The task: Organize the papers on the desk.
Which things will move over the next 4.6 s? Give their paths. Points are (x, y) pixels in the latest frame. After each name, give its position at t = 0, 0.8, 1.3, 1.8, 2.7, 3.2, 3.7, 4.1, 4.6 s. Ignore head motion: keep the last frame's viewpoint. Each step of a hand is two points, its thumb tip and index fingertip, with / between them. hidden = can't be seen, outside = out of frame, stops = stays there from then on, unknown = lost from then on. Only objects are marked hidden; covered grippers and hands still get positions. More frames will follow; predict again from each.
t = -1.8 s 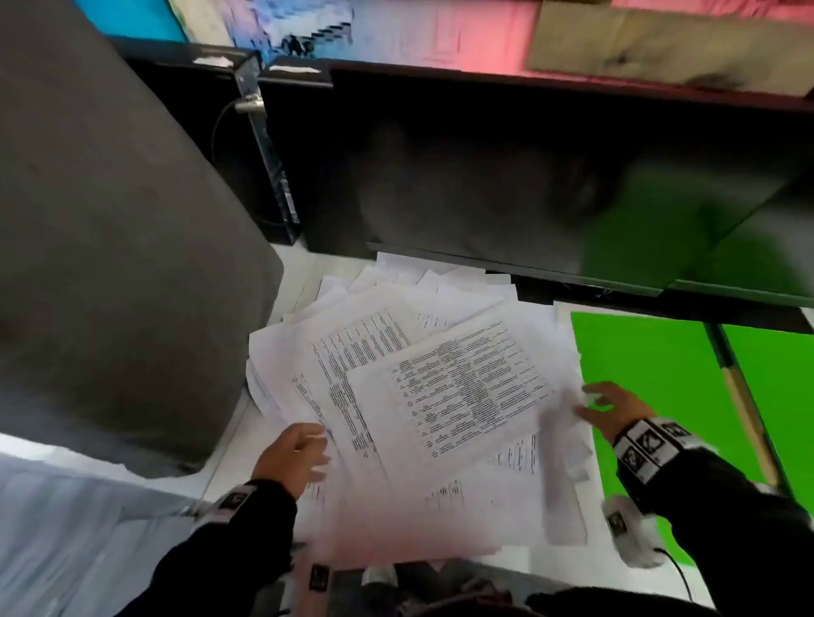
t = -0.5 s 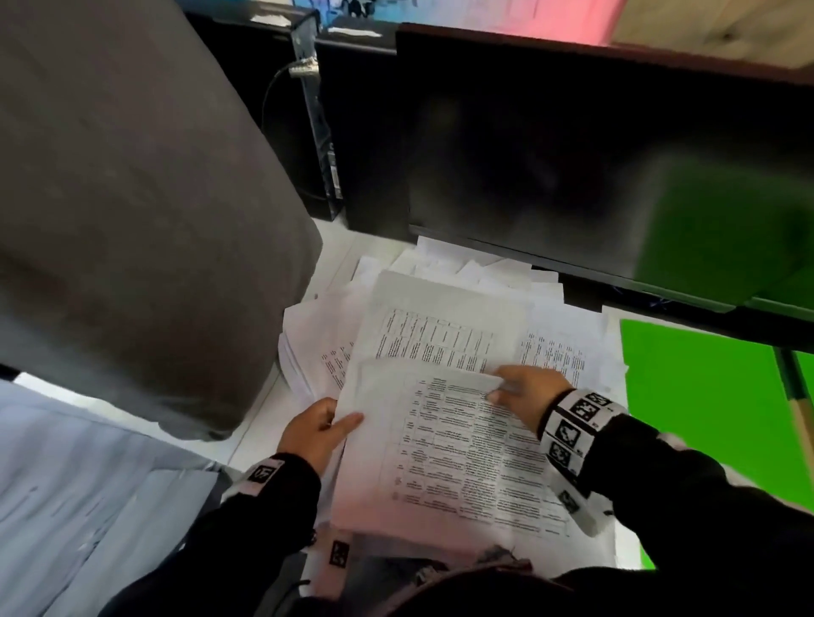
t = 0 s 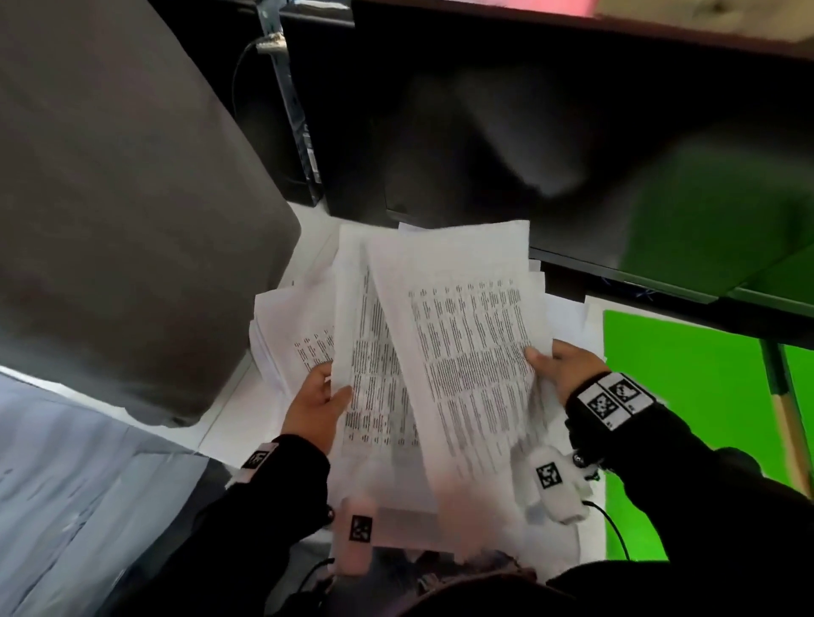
stack of printed sheets: (452, 375) (485, 408) (486, 410) (493, 411) (489, 402) (493, 409) (492, 410) (464, 385) (462, 347)
left hand: (352, 392)/(352, 370) (369, 408)/(357, 390) (317, 402)/(281, 380) (284, 371)/(286, 370) (345, 381)/(329, 369) (359, 369)/(350, 367) (383, 357)/(366, 329) (350, 347)/(355, 351) (392, 330)/(397, 315)
right hand: (525, 350)/(528, 353) (546, 400)/(552, 398) (544, 403)/(553, 402) (547, 402)/(550, 398) (535, 395)/(545, 394) (540, 407)/(544, 404) (536, 411)/(542, 408) (525, 381)/(527, 378) (523, 350)/(522, 331)

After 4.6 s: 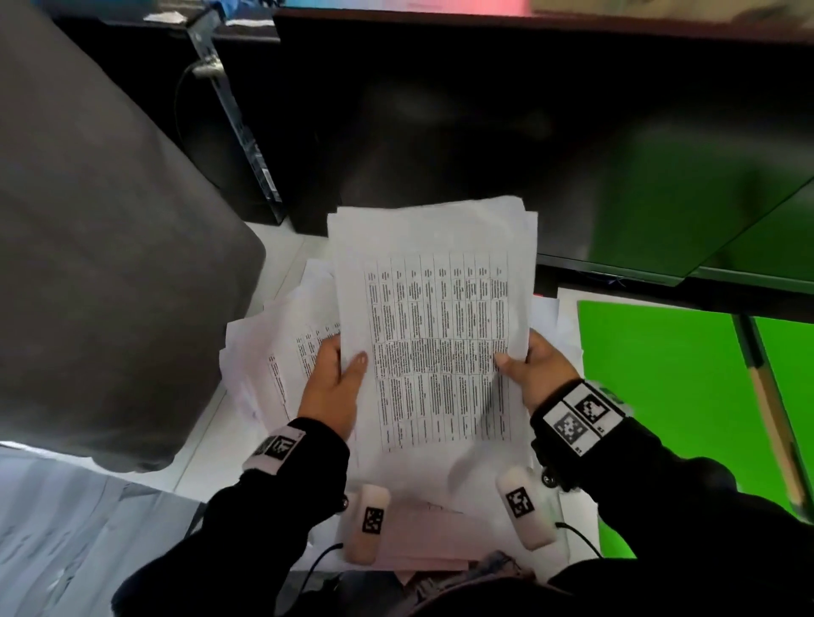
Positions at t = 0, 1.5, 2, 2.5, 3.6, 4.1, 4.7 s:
stack of printed sheets: (435, 356) hidden hidden (658, 397) stops
stack of printed sheets: hidden (465, 393) (465, 393) (465, 393) (418, 387) (453, 402) (461, 418)

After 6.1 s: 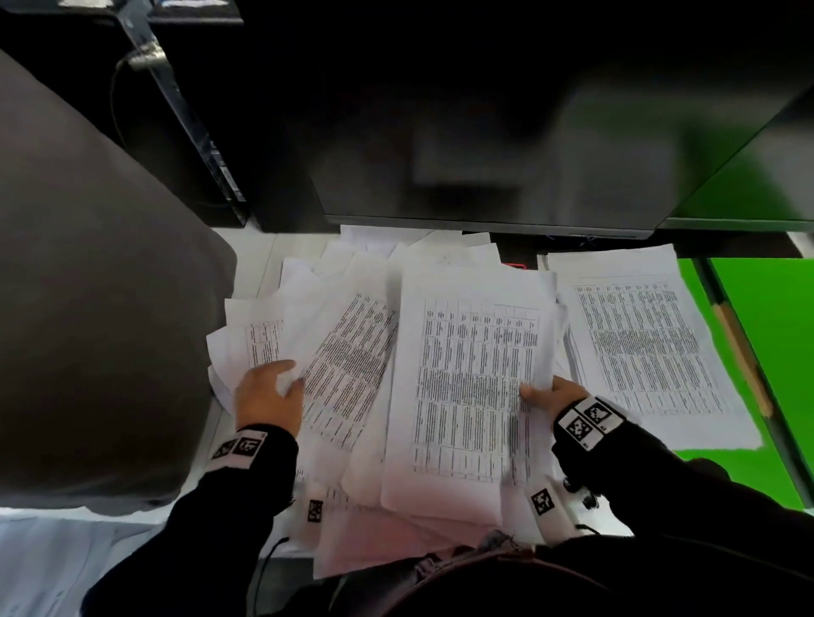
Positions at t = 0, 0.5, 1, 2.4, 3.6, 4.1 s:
stack of printed sheets: (468, 392) (473, 404) (461, 408) (406, 364) (434, 267) (430, 263)
left hand: (303, 378)/(295, 367) (324, 399)/(306, 394) (328, 440)/(309, 432) (317, 370)/(316, 362) (343, 291)/(349, 267) (368, 304)/(331, 278)
right hand: (517, 387)/(522, 390) (517, 397)/(530, 385) (518, 396)/(527, 392) (507, 364)/(498, 350) (516, 277)/(513, 274) (524, 222)/(627, 116)

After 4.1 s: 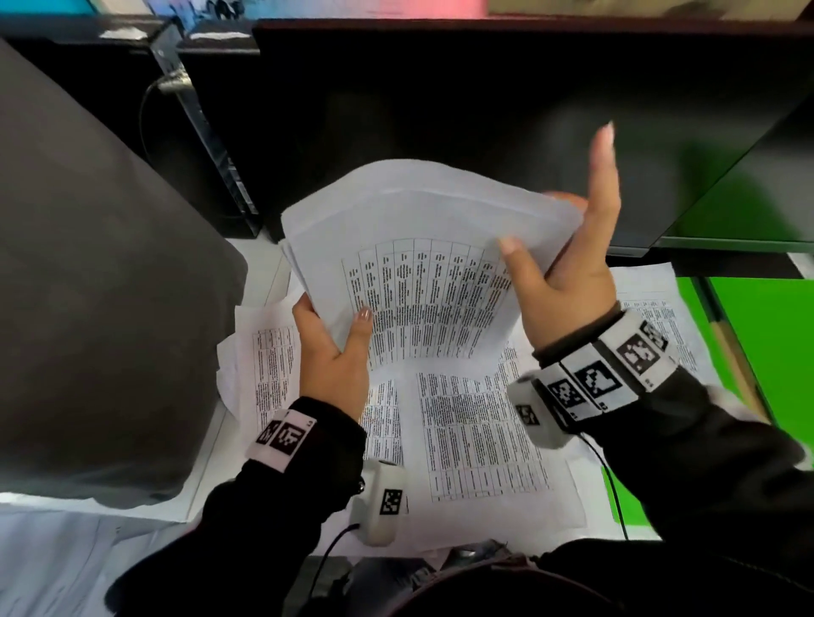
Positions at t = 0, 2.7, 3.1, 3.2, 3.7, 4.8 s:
stack of printed sheets: (426, 274) hidden (637, 360) stops
stack of printed sheets: (481, 426) (481, 426) (481, 426) (476, 412) (434, 393) (491, 405)

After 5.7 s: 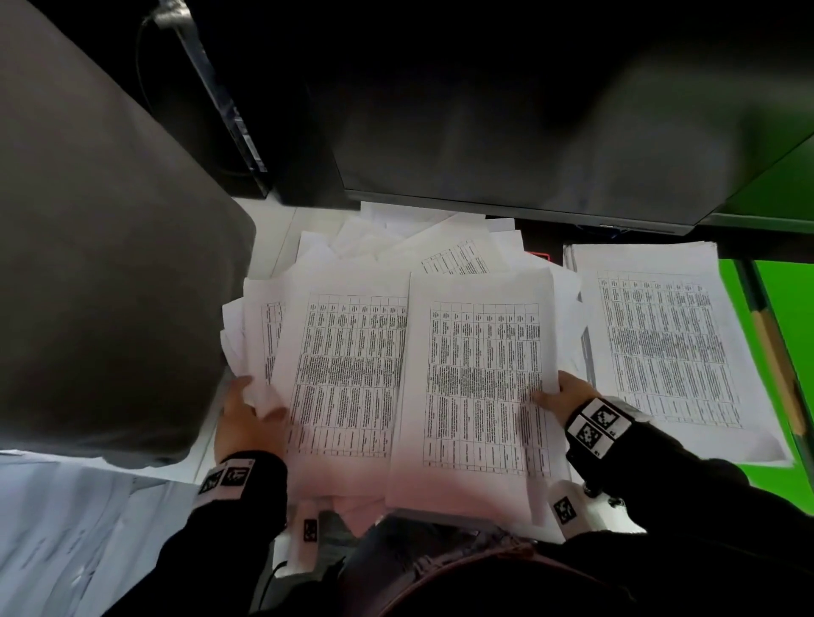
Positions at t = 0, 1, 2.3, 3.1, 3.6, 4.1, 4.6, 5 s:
stack of printed sheets: (481, 392) (444, 356) (503, 406) (515, 403) (526, 387) (527, 393) (518, 396) (512, 397)
left hand: (282, 411)/(251, 382) (349, 387)/(349, 387) (311, 378)/(304, 385) (338, 385)/(321, 402) (311, 341)/(311, 333) (348, 331)/(356, 320) (364, 321)/(353, 320) (333, 314)/(329, 312)
right hand: (531, 391)/(539, 386) (524, 369)/(516, 355) (560, 389)/(567, 384) (577, 394)/(588, 396) (586, 384)/(593, 384) (590, 388)/(595, 386) (580, 388)/(586, 388) (574, 390)/(581, 390)

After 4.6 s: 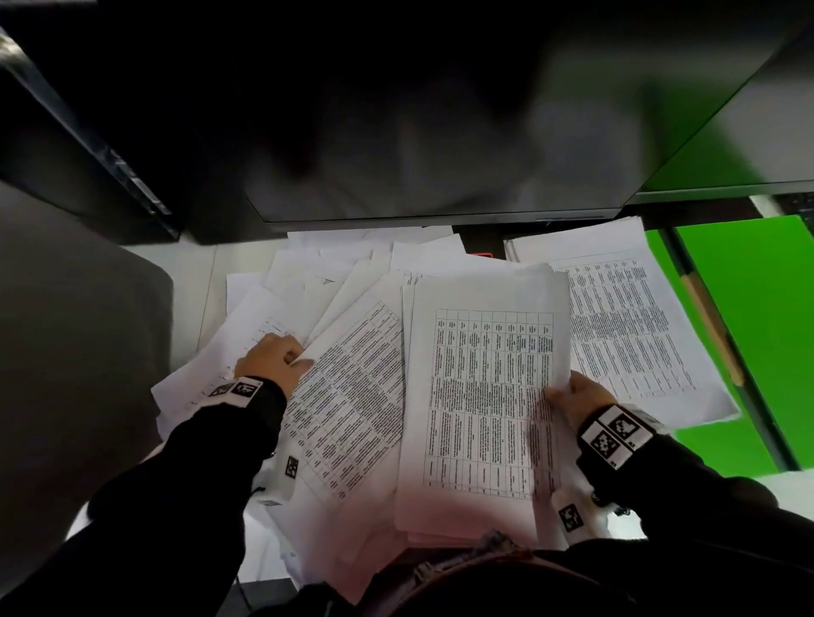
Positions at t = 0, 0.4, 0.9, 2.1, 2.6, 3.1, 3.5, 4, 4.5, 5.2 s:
stack of printed sheets: (487, 402) (482, 405) (486, 398) (432, 389) (465, 394) (416, 407) (464, 385) (491, 381) (477, 384) (479, 385)
left hand: (315, 361)/(302, 362) (279, 362)/(274, 359) (148, 374)/(160, 362) (255, 381)/(257, 376) (237, 393)/(242, 389) (343, 419)/(350, 405) (314, 412)/(288, 386) (301, 412)/(281, 422) (297, 401)/(275, 392) (250, 377)/(259, 376)
right hand: (545, 387)/(550, 383) (540, 389)/(545, 385) (542, 383)/(547, 376) (458, 369)/(457, 358) (497, 377)/(509, 363) (491, 362)/(500, 362) (522, 371)/(528, 359) (550, 372)/(556, 368) (534, 371)/(538, 366) (519, 378)/(524, 356)

